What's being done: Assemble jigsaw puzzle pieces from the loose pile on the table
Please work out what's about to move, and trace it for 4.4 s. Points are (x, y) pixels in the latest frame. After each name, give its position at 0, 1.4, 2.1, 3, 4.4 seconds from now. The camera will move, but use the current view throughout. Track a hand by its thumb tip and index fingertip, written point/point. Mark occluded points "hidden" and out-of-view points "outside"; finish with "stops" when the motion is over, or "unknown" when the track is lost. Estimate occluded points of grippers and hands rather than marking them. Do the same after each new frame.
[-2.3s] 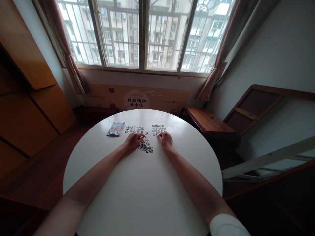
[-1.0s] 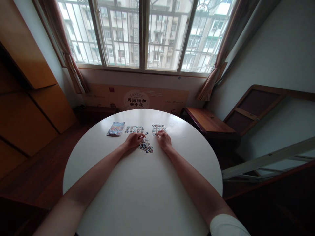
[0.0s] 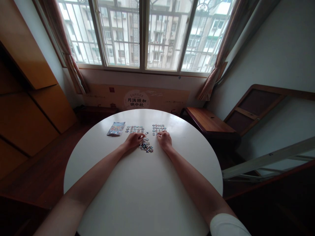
right hand: (158, 135)/(157, 134) (159, 134)/(158, 133) (158, 135)/(156, 135) (152, 138)/(149, 136) (150, 140)/(149, 140)

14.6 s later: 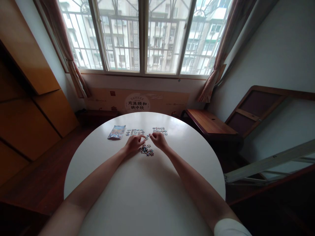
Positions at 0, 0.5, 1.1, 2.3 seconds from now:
right hand: (149, 135)/(154, 141) (148, 141)/(148, 143) stops

